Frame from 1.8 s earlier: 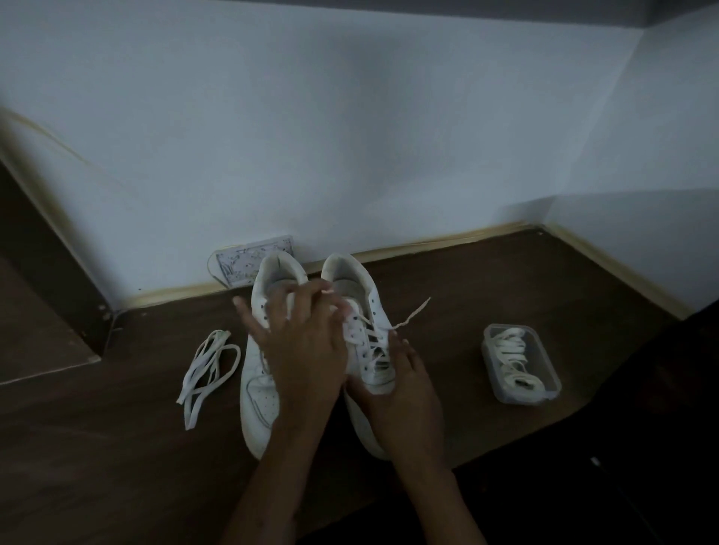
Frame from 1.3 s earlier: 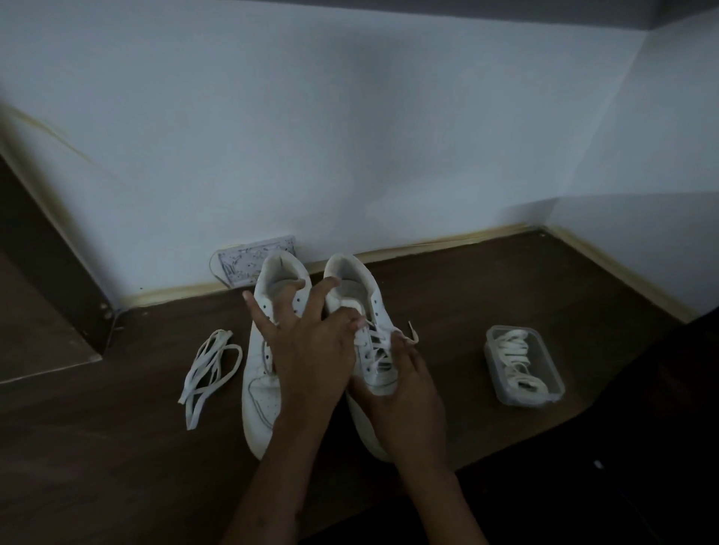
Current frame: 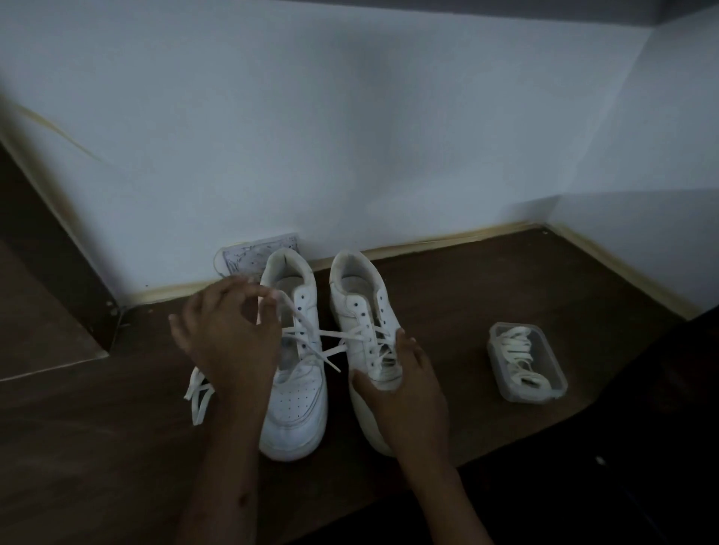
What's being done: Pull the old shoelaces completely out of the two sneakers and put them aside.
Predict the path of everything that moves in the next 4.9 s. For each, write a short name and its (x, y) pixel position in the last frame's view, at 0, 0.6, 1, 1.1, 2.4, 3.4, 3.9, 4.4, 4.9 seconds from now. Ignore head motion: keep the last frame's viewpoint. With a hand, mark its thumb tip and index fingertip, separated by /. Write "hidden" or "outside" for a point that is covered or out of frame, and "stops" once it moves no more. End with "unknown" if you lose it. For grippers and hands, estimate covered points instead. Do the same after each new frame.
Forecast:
white shoelace: (351, 337) (376, 345) (358, 339) (357, 336) (360, 333) (377, 332) (370, 334) (376, 327) (375, 330)
left hand: (267, 294)/(260, 294) (341, 333)/(346, 317) (390, 399)/(364, 351) (393, 404)/(362, 350) (397, 391)/(363, 342) stops
right hand: (353, 370)/(401, 321) (398, 348)/(398, 338) (378, 340)/(375, 324) (372, 341)/(371, 327) (382, 329)/(385, 320) (452, 326)/(452, 318) (385, 330)/(390, 314) (453, 316)/(459, 309) (398, 330)/(393, 322)

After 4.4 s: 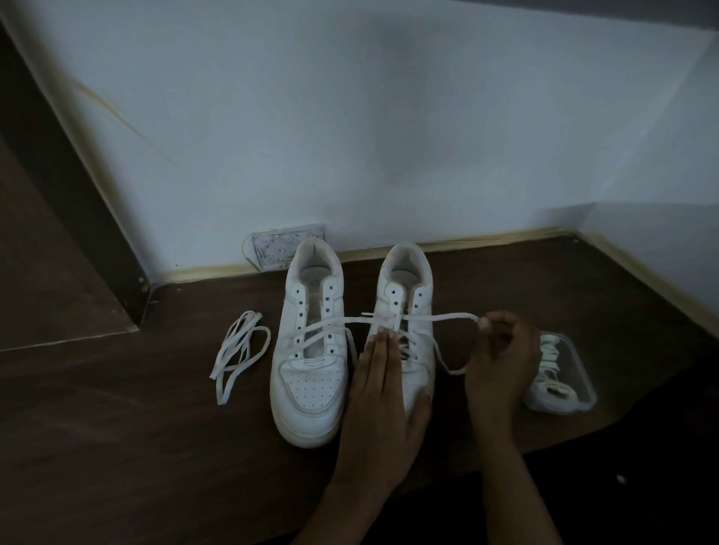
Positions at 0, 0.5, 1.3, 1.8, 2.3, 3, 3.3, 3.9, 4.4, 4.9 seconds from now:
white shoelace: (402, 324) (402, 327) (399, 336) (400, 339) (403, 338) (403, 338) (399, 335) (407, 340) stops
right hand: (483, 319)/(490, 312) (425, 328)/(421, 320) (407, 336)/(407, 325) (409, 338)/(402, 334) (433, 324)/(425, 323) (416, 327)/(424, 306) (405, 336)/(403, 324) (434, 325)/(434, 324) (414, 329)/(413, 326) (415, 328)/(418, 320)

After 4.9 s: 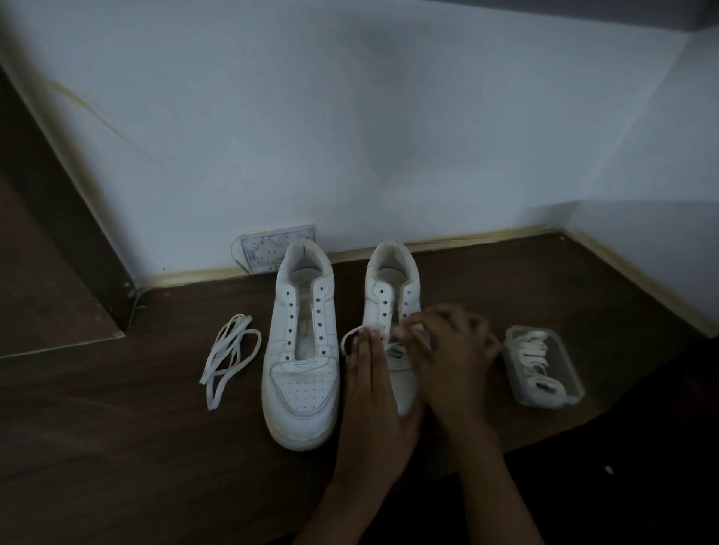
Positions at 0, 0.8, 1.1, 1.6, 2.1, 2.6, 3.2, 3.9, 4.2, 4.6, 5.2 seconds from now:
white shoelace: (394, 340) (398, 338) (407, 337) (400, 343) (409, 339) (446, 339) (429, 341) (419, 338) (425, 338) (411, 336) (411, 335)
left hand: (428, 384)/(377, 331) (430, 380)/(375, 329) (433, 384)/(379, 328) (434, 381)/(377, 329) (432, 386)/(378, 331) (398, 337)/(396, 321) (386, 323)/(392, 322) (347, 320)/(357, 315) (395, 327)/(386, 321) (334, 292)/(326, 290) (330, 290)/(331, 291)
right hand: (406, 327)/(409, 319) (425, 325)/(415, 328) (442, 318)/(437, 325) (410, 328)/(407, 322) (436, 322)/(430, 322) (433, 370)/(428, 352) (368, 405)/(434, 330) (364, 403)/(429, 330) (361, 396)/(424, 331) (368, 398)/(434, 325) (362, 399)/(431, 326)

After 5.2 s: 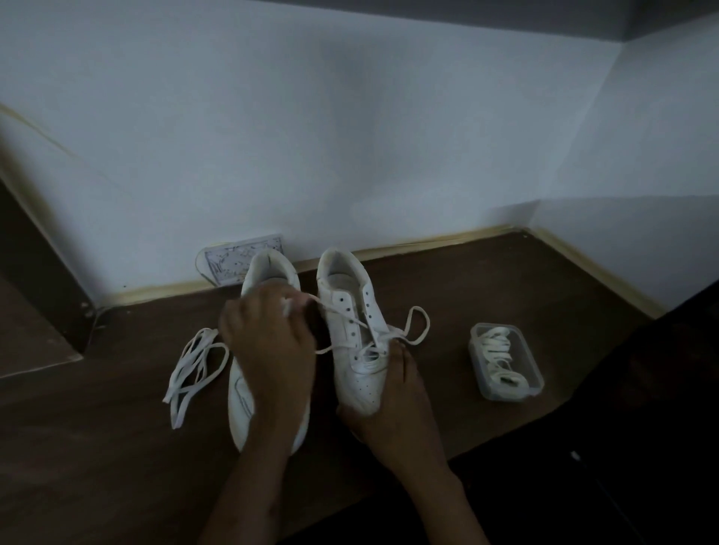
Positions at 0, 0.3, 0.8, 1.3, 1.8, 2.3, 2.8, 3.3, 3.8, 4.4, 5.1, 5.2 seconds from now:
white shoelace: (373, 338) (374, 338) (370, 336) (371, 338) (369, 347) (384, 339) (390, 336) (360, 340) (363, 338) (367, 344) (357, 340) (333, 332)
left hand: (291, 299)/(294, 300) (338, 319)/(330, 301) (278, 308)/(274, 298) (320, 315)/(325, 319) (318, 320)/(326, 315) (375, 339)/(374, 341) (375, 335)/(363, 334) (311, 295)/(310, 293) (319, 308)/(321, 303) (347, 320)/(353, 323) (324, 313)/(328, 318) (285, 299)/(288, 302)
right hand: (329, 405)/(396, 328) (329, 404)/(393, 330) (333, 407)/(394, 329) (329, 405)/(394, 331) (332, 406)/(392, 329) (324, 398)/(388, 329) (328, 400)/(381, 332) (328, 408)/(383, 335) (327, 403)/(387, 329) stops

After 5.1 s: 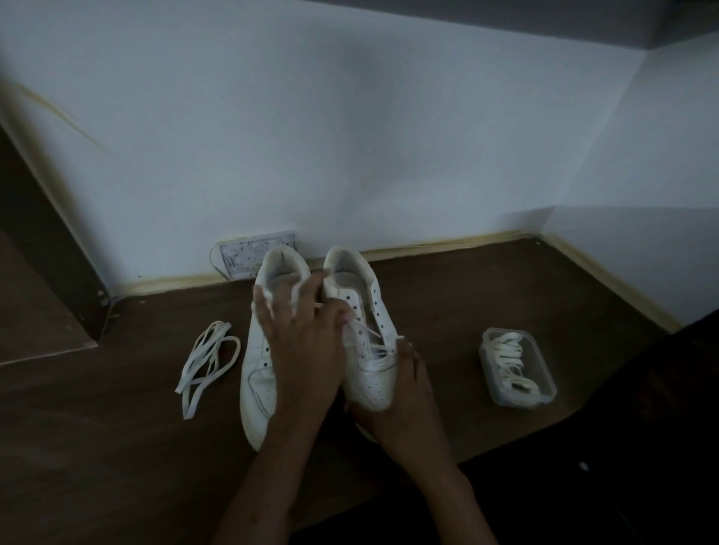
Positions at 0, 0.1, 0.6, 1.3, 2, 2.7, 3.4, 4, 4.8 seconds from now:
white shoelace: (371, 339) (348, 330) (342, 336) (349, 344) (353, 342) (345, 339) (342, 341) (370, 338) (371, 336)
left hand: (339, 310)/(342, 316) (301, 295)/(303, 298) (322, 334)/(335, 325) (391, 403)/(366, 371) (393, 401)/(362, 356) (386, 404)/(363, 357) (388, 405)/(363, 356) (392, 399)/(364, 351) (393, 396)/(364, 353)
right hand: (339, 403)/(402, 332) (340, 405)/(402, 334) (375, 345)/(387, 323) (400, 340)/(393, 339) (407, 324)/(406, 323) (372, 343)/(368, 334) (369, 346)/(364, 338) (448, 321)/(446, 319) (434, 326)/(430, 320)

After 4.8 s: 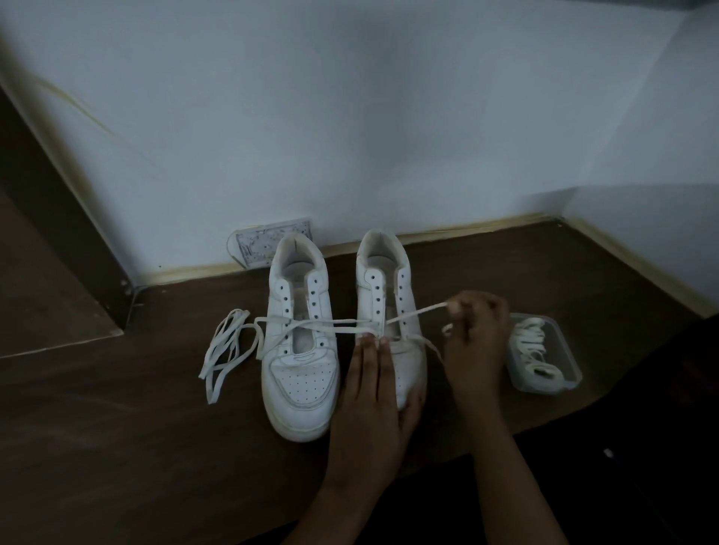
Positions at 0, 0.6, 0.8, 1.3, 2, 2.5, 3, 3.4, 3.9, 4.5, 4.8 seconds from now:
white shoelace: (389, 323) (384, 328) (387, 329) (386, 331) (409, 331) (469, 322) (459, 331) (484, 327) (477, 349) (457, 345) (413, 276)
left hand: (413, 382)/(383, 339) (401, 375)/(383, 339) (395, 378)/(384, 338) (400, 373)/(385, 340) (403, 368)/(384, 340) (399, 370)/(382, 340) (402, 369)/(383, 339) (401, 367)/(381, 339) (404, 363)/(384, 336) (411, 334)/(399, 301) (425, 295)/(438, 285)
right hand: (453, 311)/(450, 305) (417, 327)/(419, 325) (405, 337)/(403, 336) (424, 324)/(425, 309) (440, 320)/(439, 311) (505, 314)/(506, 311) (463, 323)/(463, 322) (408, 336)/(405, 337) (488, 346)/(489, 343) (464, 355)/(447, 342) (434, 262)/(418, 242)

